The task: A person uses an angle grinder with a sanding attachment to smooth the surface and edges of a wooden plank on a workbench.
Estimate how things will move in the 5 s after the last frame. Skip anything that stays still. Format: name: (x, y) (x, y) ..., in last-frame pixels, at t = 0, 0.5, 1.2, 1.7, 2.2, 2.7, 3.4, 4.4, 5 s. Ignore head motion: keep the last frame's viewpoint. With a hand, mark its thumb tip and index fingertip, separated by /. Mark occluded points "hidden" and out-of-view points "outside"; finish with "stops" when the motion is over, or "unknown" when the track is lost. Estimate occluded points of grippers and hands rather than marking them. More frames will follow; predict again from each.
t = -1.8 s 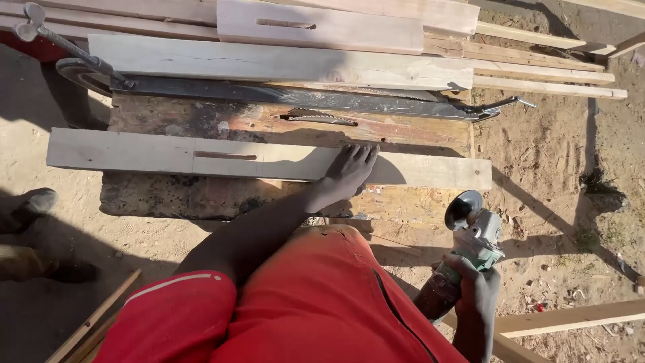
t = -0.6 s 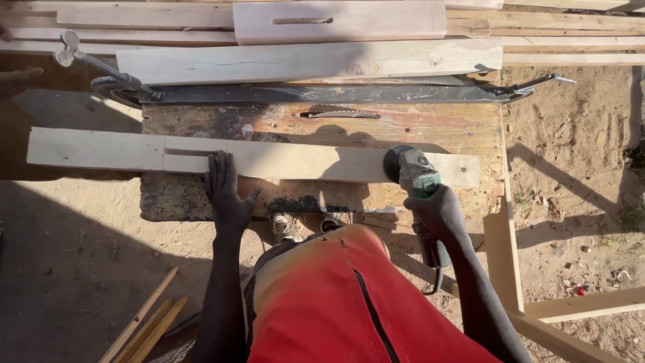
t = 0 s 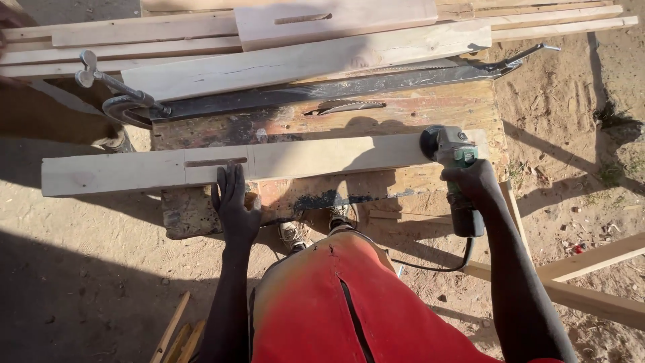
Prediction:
green and grey angle grinder: (460, 171) (378, 180) (457, 170) (541, 160) (469, 154) (426, 166) (497, 161) (498, 179) (544, 182)
long pale wooden plank with a slot: (268, 161) (270, 161) (285, 160) (303, 157) (295, 157) (288, 160) (354, 154) (358, 155) (360, 154)
left hand: (262, 201)/(242, 168) (257, 201)/(244, 169) (269, 196)/(253, 168) (284, 191)/(268, 161) (277, 189)/(263, 160) (258, 180)/(233, 142) (338, 179)/(329, 137) (288, 185)/(277, 142) (288, 183)/(279, 141)
right hand: (435, 178)/(448, 183) (365, 195)/(376, 190) (446, 181)/(453, 182) (526, 167)/(534, 172) (462, 169)/(471, 170) (417, 179)/(424, 177) (476, 167)/(483, 168) (487, 191)/(498, 192) (529, 188)/(533, 192)

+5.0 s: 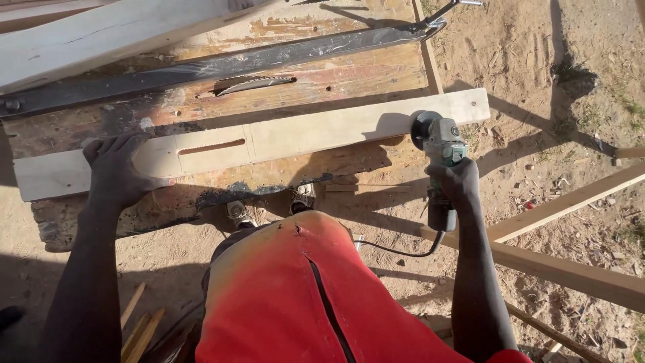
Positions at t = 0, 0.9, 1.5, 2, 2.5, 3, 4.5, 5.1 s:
green and grey angle grinder: (443, 163) (395, 151) (273, 166) (235, 179) (302, 160) (197, 174) (201, 178) (233, 191)
long pale wooden plank with a slot: (257, 141) (248, 143) (224, 149) (205, 154) (213, 149) (225, 147) (170, 149) (199, 150)
left hand: (167, 183)/(150, 134) (122, 190)/(119, 152) (13, 182)/outside outside outside outside outside outside
right hand: (429, 171)/(434, 175) (379, 161)/(386, 160) (259, 184)/(276, 173) (221, 197)/(238, 191) (282, 171)/(299, 170) (194, 199)/(208, 196) (179, 195)/(204, 193) (208, 209)/(232, 209)

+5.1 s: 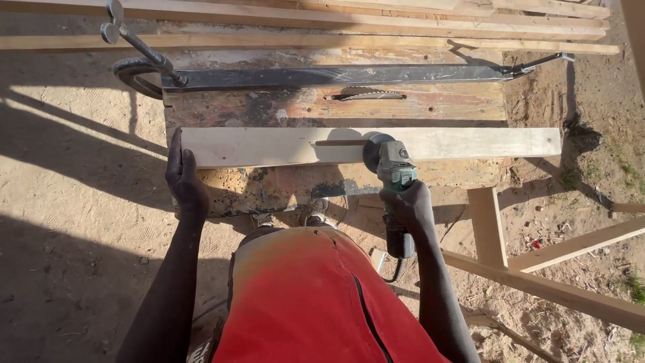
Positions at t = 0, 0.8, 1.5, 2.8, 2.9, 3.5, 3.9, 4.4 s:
green and grey angle grinder: (397, 185) (364, 180) (388, 171) (437, 165) (409, 166) (416, 160) (417, 160) (401, 165)
long pale wooden plank with a slot: (368, 145) (378, 147) (383, 147) (379, 148) (378, 148) (377, 148) (373, 149) (367, 147)
left hand: (186, 155)/(179, 135) (192, 151)/(185, 130) (194, 152)/(187, 129) (219, 156)/(189, 131) (219, 156)/(188, 132) (217, 157)/(186, 133) stops
right hand: (376, 197)/(387, 200) (352, 197)/(366, 191) (371, 184)/(382, 183) (419, 171)/(429, 173) (392, 177)/(401, 176) (398, 171)/(409, 172) (396, 169)/(408, 168) (381, 176)/(394, 172)

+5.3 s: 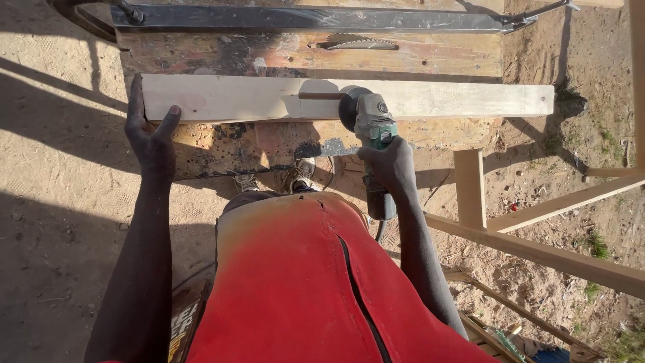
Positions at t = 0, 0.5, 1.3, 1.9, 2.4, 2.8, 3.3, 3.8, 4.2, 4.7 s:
green and grey angle grinder: (376, 143) (350, 134) (470, 134) (528, 119) (573, 131) (540, 125) (430, 132) (271, 121) (322, 127) (292, 123)
long pale wooden plank with a slot: (350, 99) (353, 99) (357, 101) (347, 104) (324, 112) (338, 107) (362, 99) (357, 98) stops
left hand: (178, 107)/(137, 74) (164, 102)/(138, 71) (176, 105)/(151, 76) (185, 100)/(184, 94) (155, 138)/(144, 115) unknown
right hand: (356, 156)/(376, 156) (336, 153)/(351, 147) (454, 139)/(460, 140) (513, 122)/(518, 125) (558, 133)/(564, 133) (523, 129)/(526, 134) (416, 148)/(423, 145) (253, 146)/(277, 133) (303, 142)/(319, 140) (270, 140)/(289, 133)

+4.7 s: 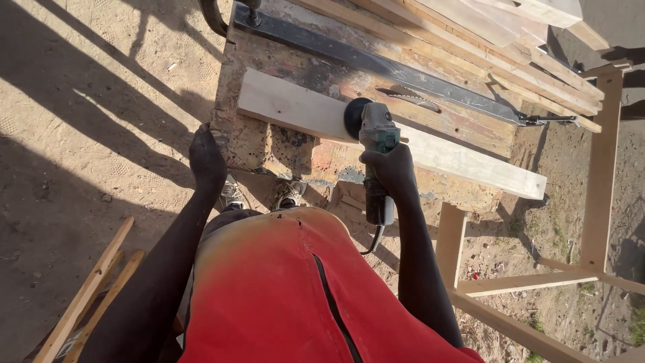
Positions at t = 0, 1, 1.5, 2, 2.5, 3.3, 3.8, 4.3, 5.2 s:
green and grey angle grinder: (379, 151) (346, 134) (339, 130) (391, 176) (417, 184) (388, 174) (398, 179) (385, 177) (384, 160)
left hand: (201, 127)/(213, 130) (200, 131)/(218, 127) (195, 132)/(212, 126) (203, 130)/(215, 126) (209, 133)/(217, 132) (206, 131)/(217, 127) (201, 131)/(215, 124) (200, 132)/(214, 125) (213, 156)/(214, 150)
right hand: (359, 160)/(369, 158) (322, 144)/(340, 144) (316, 141)/(332, 142) (370, 178)/(381, 180) (400, 184)/(411, 185) (369, 179)/(384, 179) (374, 182)/(390, 184) (364, 180)/(384, 181) (364, 165)/(377, 163)

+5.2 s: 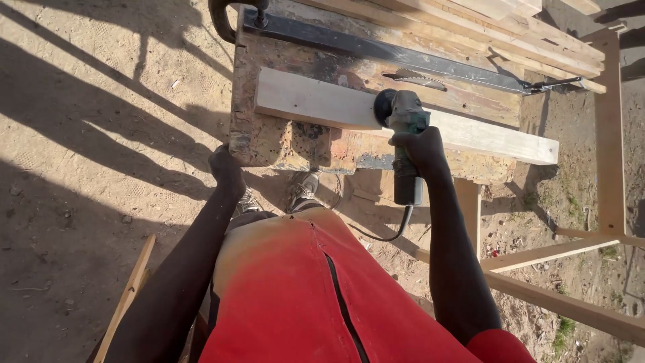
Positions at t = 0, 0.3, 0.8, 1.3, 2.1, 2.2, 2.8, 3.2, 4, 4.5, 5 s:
green and grey angle grinder: (407, 136) (303, 112) (315, 124) (298, 117) (297, 129) (288, 128) (283, 115) (296, 131) (343, 145) (510, 165) (499, 151)
left hand: (234, 158)/(234, 153) (232, 149)/(231, 152) (238, 148)/(237, 150) (228, 144)/(234, 144) (226, 143)/(234, 143) (225, 142)/(235, 143) (226, 144)/(238, 144) (225, 144)/(238, 145) (226, 143)/(236, 143) (228, 133)/(226, 133) (413, 142)/(427, 97)
right hand: (389, 143)/(400, 140) (286, 130)/(302, 124) (292, 140)/(313, 134) (272, 134)/(299, 127) (276, 150)/(301, 136) (268, 150)/(297, 134) (261, 139)/(292, 124) (271, 154)/(299, 143) (330, 161)/(348, 155) (496, 165)/(501, 163) (490, 157)/(488, 161)

